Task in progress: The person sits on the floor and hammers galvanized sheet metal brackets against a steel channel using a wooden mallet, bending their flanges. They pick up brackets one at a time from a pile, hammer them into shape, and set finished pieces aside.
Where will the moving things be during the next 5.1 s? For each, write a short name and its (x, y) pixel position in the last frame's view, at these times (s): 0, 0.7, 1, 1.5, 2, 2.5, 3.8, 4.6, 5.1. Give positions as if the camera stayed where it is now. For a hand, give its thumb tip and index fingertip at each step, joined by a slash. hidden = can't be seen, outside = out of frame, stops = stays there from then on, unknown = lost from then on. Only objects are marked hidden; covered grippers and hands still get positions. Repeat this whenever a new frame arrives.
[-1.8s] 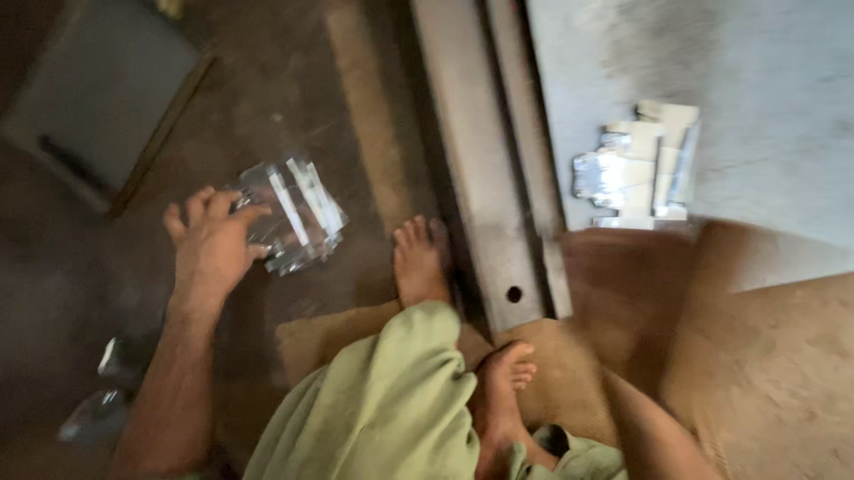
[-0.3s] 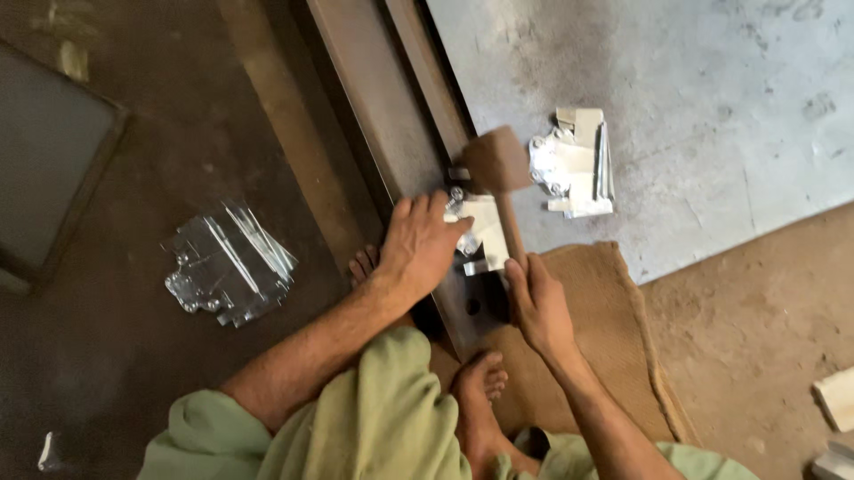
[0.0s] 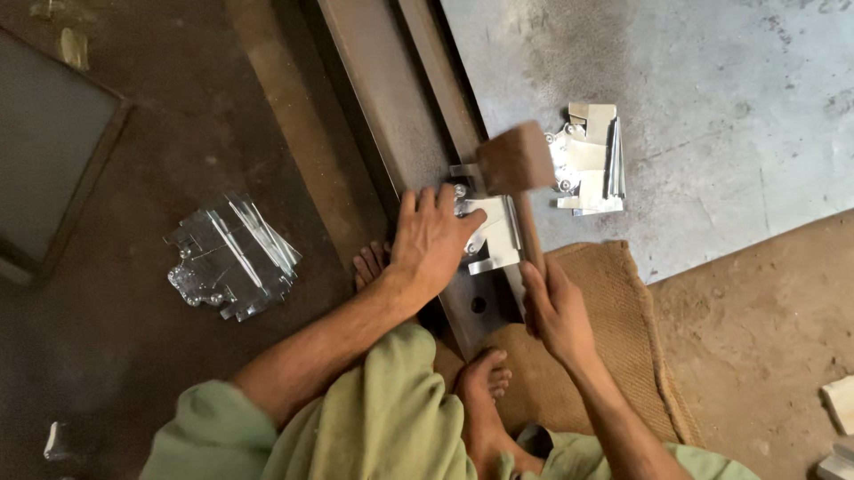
wooden mallet: (519, 177) (548, 206) (557, 236) (538, 206) (516, 183) (555, 213) (587, 185) (579, 210) (584, 250)
galvanized metal bracket: (486, 224) (463, 214) (463, 213) (464, 212) (464, 216) (464, 214) (467, 212) (467, 211) (433, 192)
left hand: (455, 227)/(476, 212) (436, 230)/(460, 215) (440, 227)/(465, 213) (436, 228)/(461, 214) (437, 232)/(459, 219) (441, 228)/(462, 214) (453, 226)/(455, 215) (446, 226)/(465, 212) (399, 231)/(415, 195)
right hand: (531, 271)/(531, 292) (555, 301)/(546, 325) (563, 326)/(551, 350) (552, 298)/(546, 324) (538, 272)/(533, 296) (559, 293)/(550, 317) (551, 275)/(538, 300) (546, 297)/(541, 317) (581, 338)/(580, 353)

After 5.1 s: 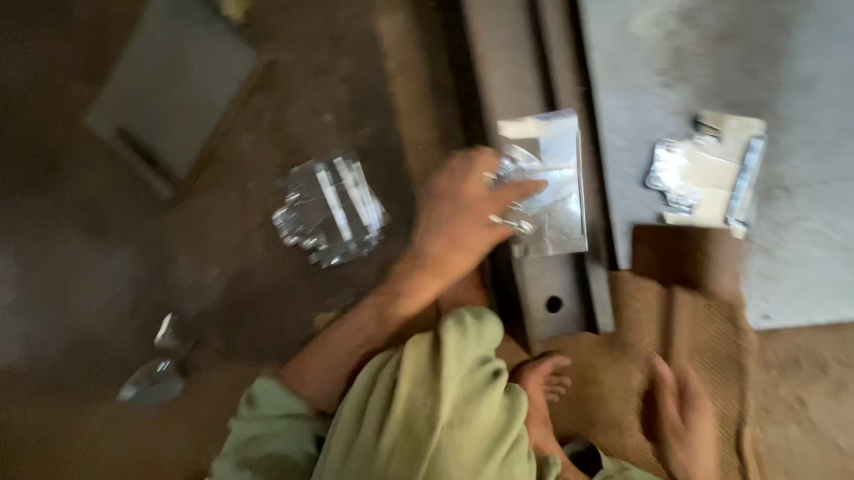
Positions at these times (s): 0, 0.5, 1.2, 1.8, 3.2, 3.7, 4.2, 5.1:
wooden mallet: (685, 277) (693, 334) (704, 402) (686, 252) (625, 188) (651, 252) (614, 244) (592, 188)
galvanized metal bracket: (542, 184) (348, 205) (338, 208) stops
galvanized metal bracket: (707, 173) (707, 173) (726, 179) (604, 214) (584, 199) (589, 199) (599, 201) (584, 204)
left hand: (494, 218)/(520, 184) (342, 232)/(344, 190) (655, 189)/(694, 128) (546, 241)/(575, 207) (525, 221)/(561, 204) (528, 223)/(556, 204) (524, 231)/(557, 200) (521, 230)/(554, 197)

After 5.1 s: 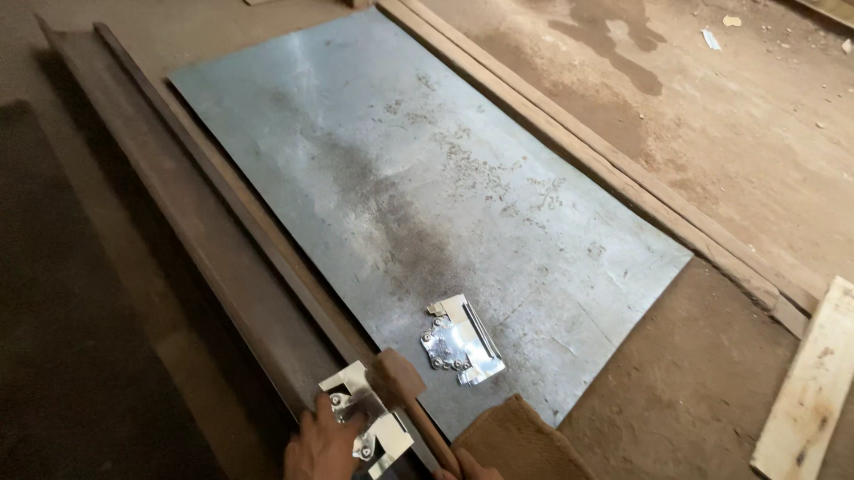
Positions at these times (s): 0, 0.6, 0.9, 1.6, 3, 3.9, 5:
wooden mallet: (403, 387) (409, 365) (408, 365) (435, 405) (430, 404) (386, 405) (591, 434)
galvanized metal bracket: (366, 419) (371, 419) (371, 421) (371, 420) (361, 414) outside outside
left hand: (352, 464)/(366, 417) (360, 468)/(370, 424) (358, 430)/(370, 417) (354, 439)/(371, 422) (357, 430)/(363, 413) (300, 477)/outside outside
right hand: (436, 464)/(445, 447) (434, 449)/(441, 437) (438, 445)/(452, 424) outside outside (433, 472)/outside outside

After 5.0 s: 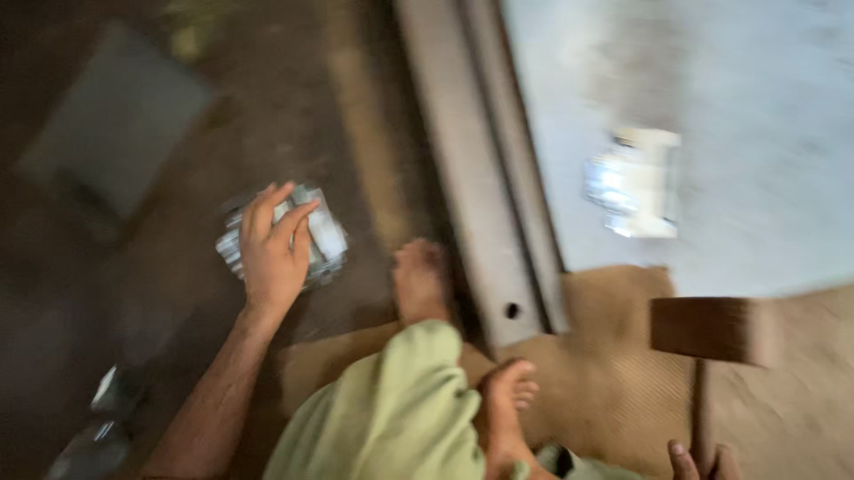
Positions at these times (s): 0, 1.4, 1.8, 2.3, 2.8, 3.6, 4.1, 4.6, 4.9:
wooden mallet: (710, 341) (633, 312) (551, 203) (584, 226) (576, 232) (597, 267) (621, 220) (613, 212) (636, 250)
galvanized metal bracket: (635, 184) (531, 236) (527, 245) (519, 231) stops
left hand: (308, 224)/(320, 204) (500, 254)/(523, 220) (494, 252)/(527, 229) (493, 238)/(518, 224) (481, 235)/(510, 219) (483, 252)/(513, 226) (482, 241)/(511, 222) (492, 233)/(514, 223) (492, 231)/(513, 220)
right hand: (688, 449)/(702, 463) (608, 410)/(614, 406) (551, 286)/(571, 299) (571, 312)/(578, 323) (574, 313)/(572, 334) (580, 339)/(581, 360) (580, 296)/(574, 314) (580, 307)/(580, 327) (585, 334)/(583, 350)

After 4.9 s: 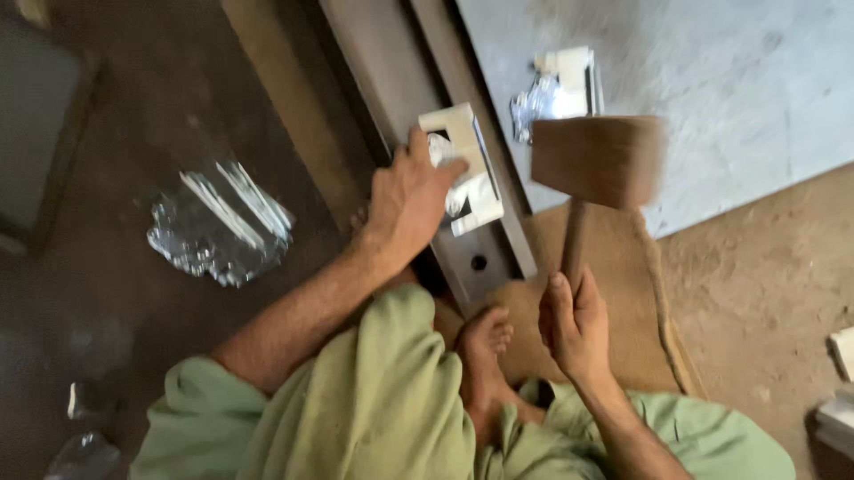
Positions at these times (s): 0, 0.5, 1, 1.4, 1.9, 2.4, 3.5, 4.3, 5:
wooden mallet: (594, 176) (565, 126) (535, 154) (603, 198) (541, 127) (567, 209) (542, 157) (679, 294) (643, 313)
galvanized metal bracket: (462, 171) (463, 169) (462, 167) (463, 168) (464, 168) (455, 176) (362, 212) (204, 229) (204, 229)
galvanized metal bracket: (558, 91) (558, 91) (558, 91) (558, 91) (558, 91) (558, 91) (558, 91) (558, 91) (570, 118)
left hand: (439, 179)/(460, 163) (439, 187)/(460, 170) (439, 183)/(459, 168) (447, 180)/(459, 167) (443, 185)/(466, 170) (440, 183)/(433, 169) (379, 195)/(358, 198) (268, 191)/(268, 168) (525, 154)/(539, 82)
right hand: (549, 273)/(549, 290) (540, 243)/(536, 259) (551, 262)/(544, 284) (558, 279)/(550, 297) (552, 236)/(545, 252) (583, 293)/(566, 310) (515, 257)/(508, 283) (661, 386)/(680, 391) (647, 400)/(669, 400)

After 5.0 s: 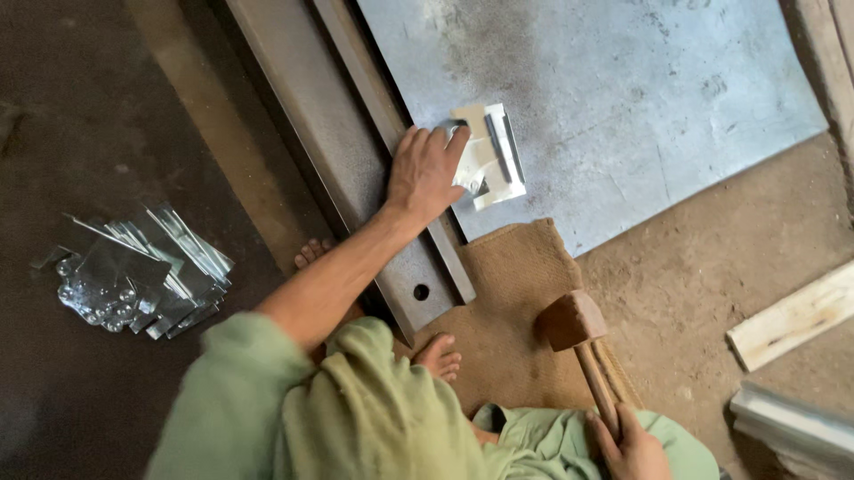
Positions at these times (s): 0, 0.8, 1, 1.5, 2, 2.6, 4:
wooden mallet: (578, 333) (453, 164) (455, 169) (503, 190) (518, 229) (496, 204) (469, 222)
galvanized metal bracket: (480, 155) (416, 211) (415, 210) (395, 206) stops
left hand: (456, 192)/(461, 129) (395, 228)/(416, 207) (394, 229)/(413, 208) (383, 238)/(401, 208) (380, 237)/(398, 207) (377, 220)/(399, 209) (381, 218)/(399, 206)
right hand: (591, 416)/(611, 414) (454, 246)/(465, 259) (471, 258)/(474, 273) (484, 258)/(479, 281) (500, 306)/(495, 326) (487, 280)/(485, 301) (489, 305)/(489, 323)

